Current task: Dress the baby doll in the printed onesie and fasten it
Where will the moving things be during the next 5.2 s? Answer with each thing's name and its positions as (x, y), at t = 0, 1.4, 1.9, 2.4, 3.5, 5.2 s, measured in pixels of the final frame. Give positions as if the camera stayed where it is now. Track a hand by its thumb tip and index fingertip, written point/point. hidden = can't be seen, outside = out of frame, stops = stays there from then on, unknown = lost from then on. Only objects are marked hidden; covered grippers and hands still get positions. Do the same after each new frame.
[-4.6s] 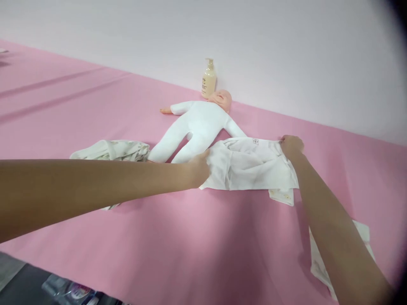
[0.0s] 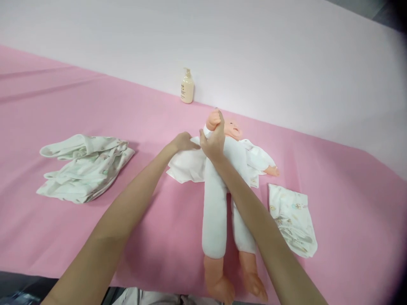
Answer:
baby doll with white body: (227, 174) hidden (227, 175) (223, 172) (211, 172) (201, 175)
printed long-sleeved baby top: (194, 163) (193, 164) (194, 163) hidden (198, 144) (190, 147)
left hand: (199, 147)/(193, 146) (209, 140)/(210, 134) (202, 145)/(200, 144) unknown

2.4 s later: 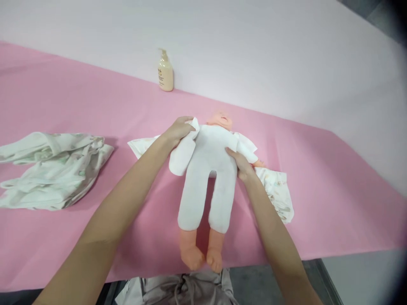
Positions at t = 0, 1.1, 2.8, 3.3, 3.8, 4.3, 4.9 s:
baby doll with white body: (212, 161) (199, 163) (188, 165) (190, 171) (191, 175) stops
printed long-sleeved baby top: hidden (184, 134) (175, 138) (178, 139) (181, 139) stops

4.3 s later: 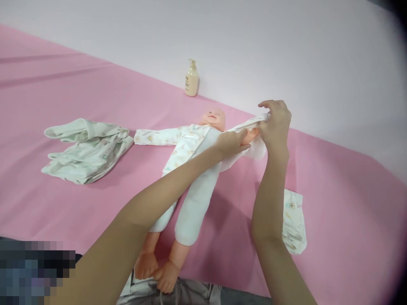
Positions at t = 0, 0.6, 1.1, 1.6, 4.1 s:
baby doll with white body: (196, 178) (197, 177) (198, 175) (202, 176) (202, 168)
printed long-sleeved baby top: (193, 141) (194, 141) (195, 141) (197, 140) (194, 150)
left hand: (249, 145)/(242, 139) (251, 143)/(241, 139) (249, 139)/(241, 136) (242, 145)/(240, 145) (219, 137)/(223, 136)
right hand: (267, 123)/(256, 107) (261, 123)/(256, 112) (254, 124)/(247, 119) (246, 140)/(243, 136) (215, 152)/(203, 144)

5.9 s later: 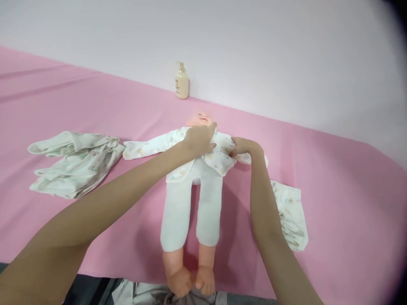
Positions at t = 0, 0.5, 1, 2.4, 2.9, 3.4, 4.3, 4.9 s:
printed long-sleeved baby top: (207, 158) (206, 148) (200, 152) (196, 154) (193, 153) (193, 157) (196, 155) (196, 155)

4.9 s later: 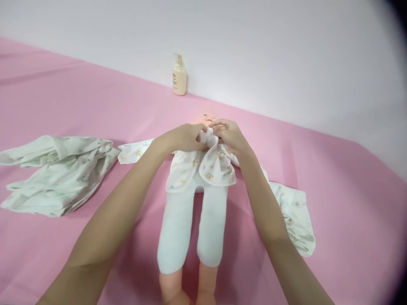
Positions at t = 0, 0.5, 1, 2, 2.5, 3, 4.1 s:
printed long-sleeved baby top: (202, 160) (172, 147) (168, 158) (175, 144) stops
printed baby pants: (295, 217) (295, 217) (295, 217) (295, 217) (299, 222) hidden (201, 289)
left hand: (207, 147)/(204, 138) (172, 118)/(179, 119) (186, 142)/(190, 132) (245, 190)/(254, 168) outside/(250, 243) unknown
right hand: (216, 133)/(210, 127) (228, 122)/(224, 127) (227, 155)/(225, 148) (277, 168)/(282, 160) (294, 243)/(285, 221) unknown

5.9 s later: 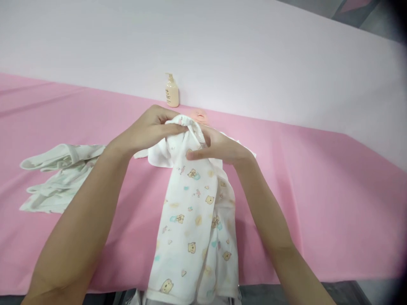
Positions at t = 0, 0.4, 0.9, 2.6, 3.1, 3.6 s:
printed baby pants: (196, 209) (201, 194) (204, 174) (199, 174) (210, 173) (212, 175)
left hand: (187, 128)/(183, 135) (198, 157)/(200, 152) (194, 126)/(199, 132) (197, 97)/(204, 114) (215, 132)/(215, 125) unknown
right hand: (184, 158)/(179, 143) (198, 129)/(195, 130) (203, 120)/(198, 128) unknown

